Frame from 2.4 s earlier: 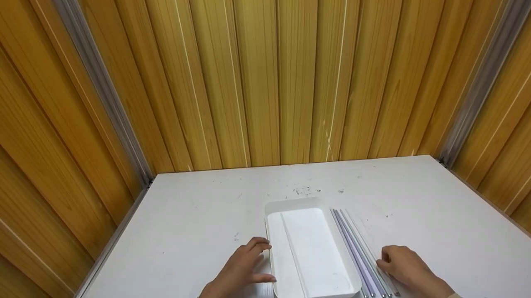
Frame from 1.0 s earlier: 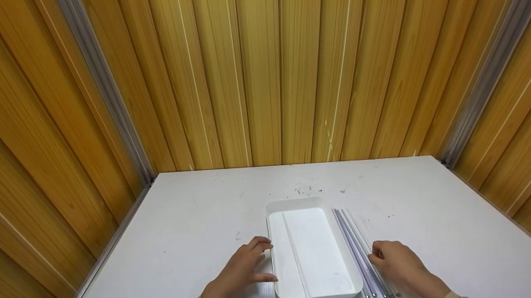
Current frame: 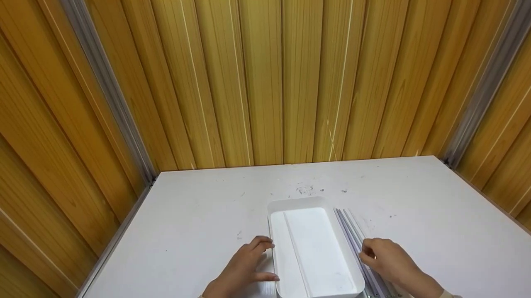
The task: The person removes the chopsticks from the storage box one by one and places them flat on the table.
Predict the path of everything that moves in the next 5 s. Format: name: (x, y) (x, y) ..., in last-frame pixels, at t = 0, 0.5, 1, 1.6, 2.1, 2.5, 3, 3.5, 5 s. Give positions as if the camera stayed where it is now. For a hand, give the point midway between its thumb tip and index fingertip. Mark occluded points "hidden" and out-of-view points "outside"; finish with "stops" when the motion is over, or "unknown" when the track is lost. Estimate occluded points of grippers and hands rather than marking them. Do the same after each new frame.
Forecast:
right hand: (365, 262) (358, 263) (353, 260) (343, 263) (334, 266) (327, 268) (321, 272) (316, 275) (307, 280)

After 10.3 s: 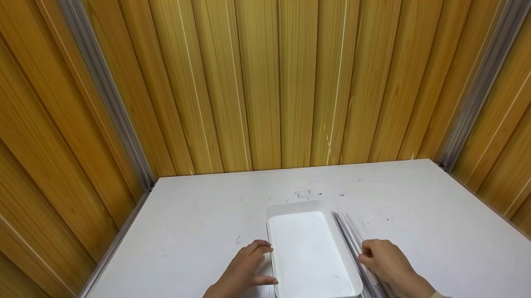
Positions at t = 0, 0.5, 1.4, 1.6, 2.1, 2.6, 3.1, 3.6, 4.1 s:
pale pinkish-white chopstick: (362, 243) (371, 250) (374, 251) stops
right hand: (369, 263) (383, 267) (391, 271) (392, 271) (395, 273) (393, 273) (394, 274) (392, 272) (391, 269)

